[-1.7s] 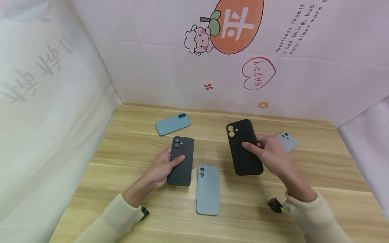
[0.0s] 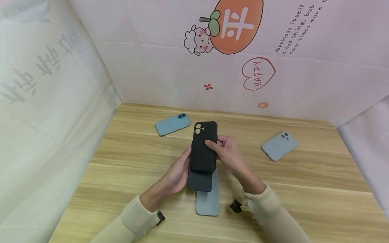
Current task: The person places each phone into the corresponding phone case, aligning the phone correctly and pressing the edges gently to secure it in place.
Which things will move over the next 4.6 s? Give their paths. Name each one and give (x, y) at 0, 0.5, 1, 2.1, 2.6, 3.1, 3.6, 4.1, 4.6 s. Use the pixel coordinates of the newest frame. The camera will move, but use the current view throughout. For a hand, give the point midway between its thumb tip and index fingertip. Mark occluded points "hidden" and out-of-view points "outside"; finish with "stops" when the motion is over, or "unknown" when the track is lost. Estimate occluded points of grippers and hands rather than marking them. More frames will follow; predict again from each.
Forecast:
dark gray phone: (201, 169) (201, 169) (201, 170) (205, 177) stops
black phone case: (204, 147) (202, 149) (201, 152) (208, 160) (206, 166) (205, 170) (204, 171) (205, 173) (206, 174)
left hand: (199, 145) (202, 149) (202, 150) (209, 158) (208, 156) (208, 156) (209, 157) (210, 159) (211, 160)
right hand: (208, 141) (207, 142) (215, 140) (215, 134) (213, 139) (211, 144) (211, 145) stops

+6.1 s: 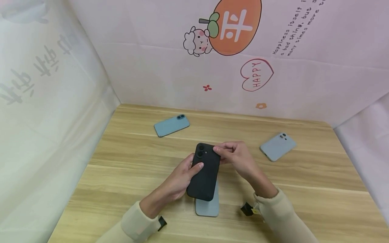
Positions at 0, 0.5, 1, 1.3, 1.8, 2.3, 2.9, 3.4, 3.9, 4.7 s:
dark gray phone: (204, 172) (205, 173) (204, 173) (206, 174) (203, 169) (200, 163) (201, 161) (198, 158) (197, 163) (192, 155)
black phone case: (204, 172) (205, 173) (204, 173) (206, 174) (203, 169) (200, 163) (201, 161) (198, 158) (197, 163) (192, 155)
left hand: (209, 160) (209, 161) (210, 160) (208, 165) (205, 160) (201, 156) (202, 155) (198, 151) (199, 154) (192, 147)
right hand: (216, 150) (217, 151) (218, 151) (218, 151) (216, 155) (211, 167) (213, 166) (211, 169) (211, 172) (213, 164)

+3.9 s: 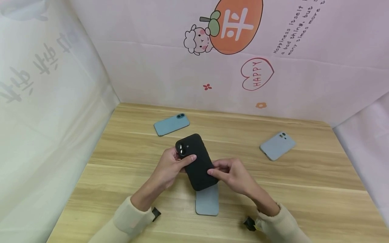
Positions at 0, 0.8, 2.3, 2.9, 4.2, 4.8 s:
dark gray phone: (197, 162) (192, 155) (200, 166) (200, 165) (196, 159) (196, 157)
black phone case: (197, 162) (192, 155) (200, 166) (200, 165) (196, 159) (196, 157)
left hand: (199, 153) (192, 146) (198, 160) (198, 158) (194, 154) (193, 152)
right hand: (212, 172) (213, 163) (223, 162) (223, 162) (213, 172) (214, 172)

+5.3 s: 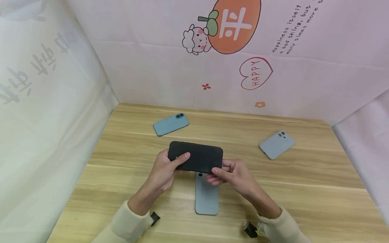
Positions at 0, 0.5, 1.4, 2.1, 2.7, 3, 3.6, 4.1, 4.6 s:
dark gray phone: (196, 158) (195, 158) (198, 188) (187, 179) (177, 183) stops
black phone case: (196, 158) (195, 158) (198, 188) (187, 179) (177, 183) stops
left hand: (192, 151) (192, 152) (201, 178) (185, 175) (175, 180) (176, 181) (175, 178) (173, 175) (173, 174)
right hand: (214, 171) (213, 173) (206, 186) (199, 181) (191, 182) (189, 182) (191, 178) stops

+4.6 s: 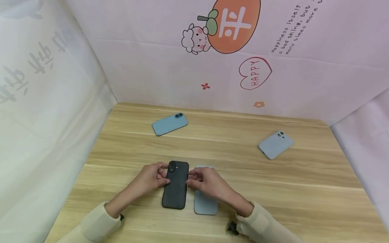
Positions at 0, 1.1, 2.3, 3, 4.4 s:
light blue phone case: (275, 144) (275, 144) (270, 143) (267, 145) (265, 143)
left hand: (172, 174) (154, 131) (172, 125) (171, 126) (169, 119)
right hand: (191, 178) (286, 146) (273, 144) (270, 148) (268, 138)

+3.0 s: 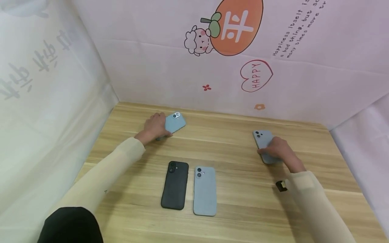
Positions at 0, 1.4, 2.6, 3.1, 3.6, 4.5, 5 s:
teal phone: (170, 126) (166, 125) (191, 148) (198, 153) (200, 159) (205, 165) (205, 165)
light blue phone case: (267, 147) (265, 145) (250, 147) (236, 149) (218, 150) (205, 155) (205, 158)
left hand: (171, 127) (170, 119) (198, 140) (205, 146) (205, 146) (207, 148) (206, 151)
right hand: (270, 150) (268, 140) (252, 140) (239, 141) (223, 142) (211, 147) (218, 142)

